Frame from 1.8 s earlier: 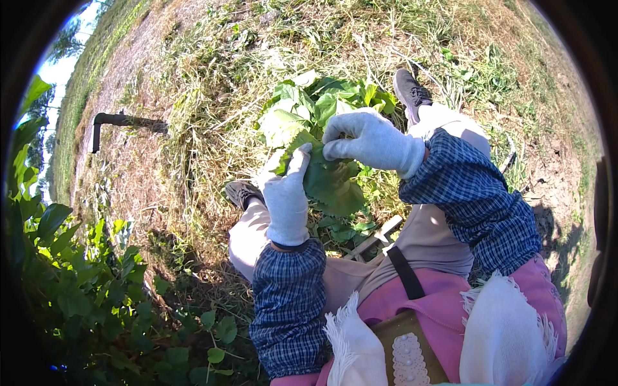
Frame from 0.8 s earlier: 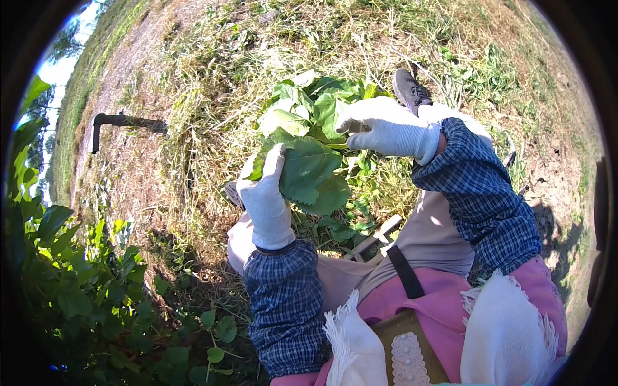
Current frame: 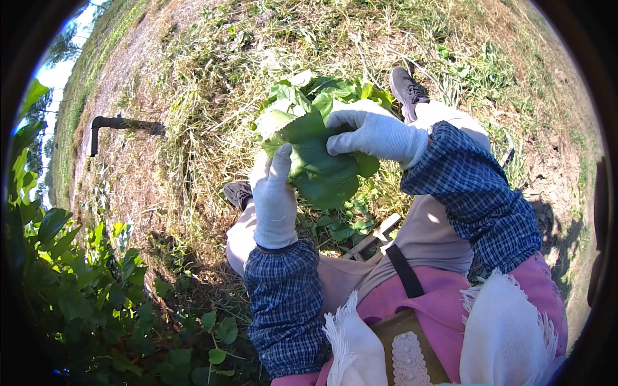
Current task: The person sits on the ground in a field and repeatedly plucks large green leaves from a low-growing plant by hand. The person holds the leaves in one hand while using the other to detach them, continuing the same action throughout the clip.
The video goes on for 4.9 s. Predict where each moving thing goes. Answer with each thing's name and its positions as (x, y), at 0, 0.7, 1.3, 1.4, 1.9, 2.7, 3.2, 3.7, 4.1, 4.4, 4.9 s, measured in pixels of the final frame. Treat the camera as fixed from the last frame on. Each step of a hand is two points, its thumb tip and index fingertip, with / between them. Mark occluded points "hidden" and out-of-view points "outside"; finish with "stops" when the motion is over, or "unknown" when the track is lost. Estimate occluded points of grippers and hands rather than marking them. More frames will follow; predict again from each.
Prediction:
bunch of large green leaves: (322, 164) (323, 162) (329, 170) (330, 171) (325, 166) (331, 170) (317, 168) (335, 170) (333, 179) (321, 176) (336, 181)
left hand: (294, 157)/(286, 146) (311, 155)/(311, 147) (309, 152)/(312, 146) (308, 151)/(312, 146) (294, 151)/(294, 142) (310, 151)/(316, 148) (284, 148)/(290, 142) (308, 152)/(313, 150) (305, 157)/(311, 150) (285, 152)/(294, 159) (308, 156)/(311, 160)
right hand: (330, 149)/(327, 133) (322, 131)/(318, 118) (321, 139)/(319, 132) (321, 139)/(320, 132) (326, 121)/(322, 120) (320, 139)/(314, 128) (327, 109)/(326, 113) (321, 131)/(312, 122) (316, 142)/(315, 137) (318, 111)/(321, 111) (314, 155)/(307, 140)

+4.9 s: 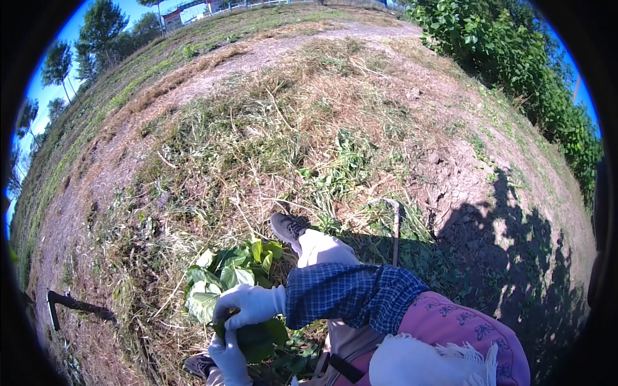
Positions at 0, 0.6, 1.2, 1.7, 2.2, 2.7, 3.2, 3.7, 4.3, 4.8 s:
bunch of large green leaves: (255, 336) (257, 340) (264, 340) (258, 339) (253, 338) (237, 334) (240, 333) (241, 337) (232, 331) (237, 344)
left hand: (228, 327)/(233, 328) (235, 328)/(237, 330) (242, 331)/(240, 331) (232, 330)/(235, 332) (224, 330)/(226, 332) (210, 331)/(214, 330) (213, 327)/(218, 326) (213, 328)/(220, 329) (201, 334)/(208, 331) (208, 332)/(214, 331)
right hand: (229, 326)/(220, 317) (224, 312)/(221, 304) (234, 336)/(229, 328) (225, 318)/(223, 314) (220, 294)/(220, 290) (223, 288)/(223, 291) (226, 316)/(215, 307) (234, 323)/(226, 320) (223, 286)/(222, 284) (233, 334)/(220, 324)

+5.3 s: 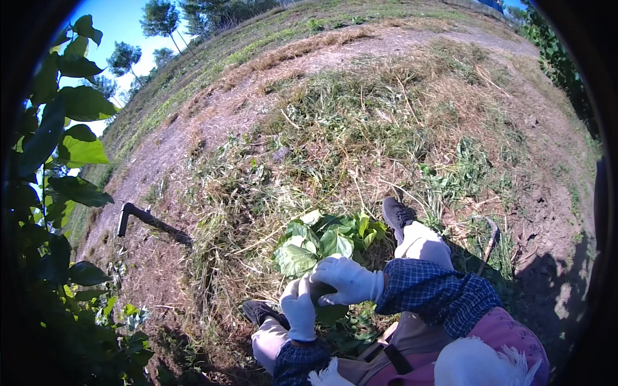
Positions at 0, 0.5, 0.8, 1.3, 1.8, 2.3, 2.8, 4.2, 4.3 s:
bunch of large green leaves: (326, 305) (329, 305) (330, 305) (331, 305) (333, 306) (329, 299) (329, 298) (338, 298) (338, 298)
left hand: (305, 280)/(309, 279) (308, 279)/(312, 279) (309, 278)/(313, 278) (311, 276)/(315, 276) (311, 276)/(315, 276) (304, 277)/(311, 277) (301, 275)/(312, 280) (323, 282)/(325, 279) (324, 282)/(325, 279)
right hand: (323, 300)/(315, 282) (322, 296)/(319, 285) (322, 301)/(320, 284) (324, 300)/(320, 281) (323, 295)/(319, 280) (321, 277)/(321, 272) (322, 277)/(318, 268) stops

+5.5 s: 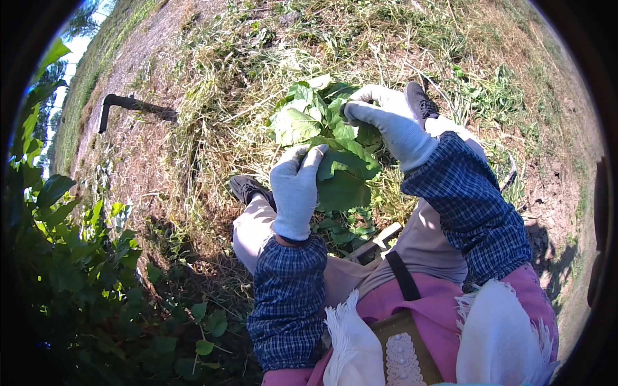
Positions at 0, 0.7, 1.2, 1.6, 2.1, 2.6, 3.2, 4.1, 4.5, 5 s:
bunch of large green leaves: (343, 175) (341, 177) (340, 176) (339, 173) (331, 169) (338, 175) (338, 181) (333, 169) (335, 170) (327, 171)
left hand: (320, 151)/(323, 149) (316, 149)/(319, 145) (316, 148)/(321, 145) (305, 144)/(311, 141) (304, 143)/(305, 140) (321, 145)/(325, 146) (321, 147)/(325, 146) (305, 142)/(310, 146) (305, 144)/(309, 144) (286, 145)/(297, 140)
right hand: (347, 110)/(347, 113) (335, 160)/(331, 140) (336, 154)/(335, 145) (335, 144)/(334, 135) (329, 152)/(332, 146) (335, 156)/(335, 151) (332, 167)/(333, 159) (340, 136)/(344, 131) (341, 134)/(336, 121) (342, 140)/(334, 133)

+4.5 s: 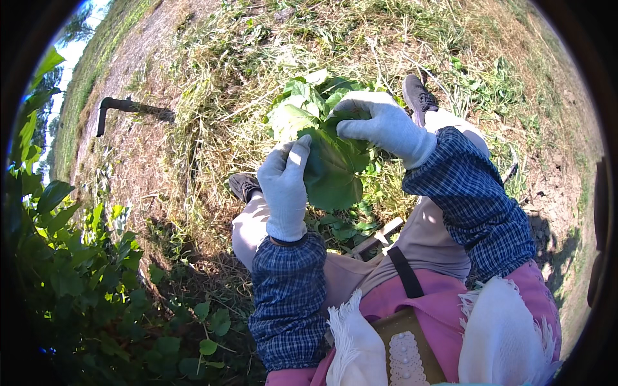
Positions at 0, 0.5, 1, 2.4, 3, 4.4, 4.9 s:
bunch of large green leaves: (333, 167) (325, 168) (325, 147) (315, 148) (316, 149) (322, 151) (305, 147)
left hand: (302, 142)/(306, 141) (282, 143)/(294, 138) (319, 150)/(318, 138) (294, 146)/(297, 137) (295, 145)/(298, 137) (302, 147)/(305, 139) (284, 144)/(287, 136)
right hand: (338, 130)/(333, 117) (340, 136)/(331, 129) (343, 118)/(336, 115) (352, 95)/(341, 101) (341, 114)/(341, 114) (340, 111)/(339, 113) (356, 95)/(351, 99)

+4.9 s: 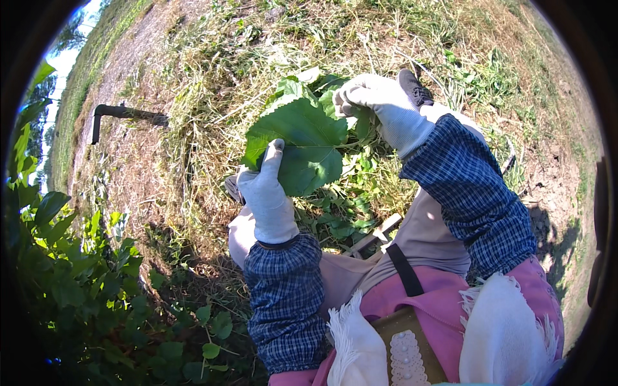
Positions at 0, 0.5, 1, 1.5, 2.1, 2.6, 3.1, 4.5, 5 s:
bunch of large green leaves: (297, 147) (299, 146) (299, 145) (294, 145) (317, 154) (295, 147) (307, 150) (333, 152) (337, 151)
left hand: (276, 145)/(278, 137) (279, 144)/(281, 135) (277, 146)/(279, 135) (271, 146)/(273, 137) (301, 147)/(304, 138) (277, 145)/(278, 136) (288, 146)/(291, 139) (313, 145)/(317, 139) (315, 145)/(317, 139)
right hand: (348, 92)/(342, 96) (329, 119)/(325, 118) (329, 117)/(325, 115) (338, 104)/(333, 111) (333, 110)/(330, 113) (351, 87)/(343, 91) (330, 119)/(324, 116) (343, 115)/(339, 114) (345, 108)/(340, 108)

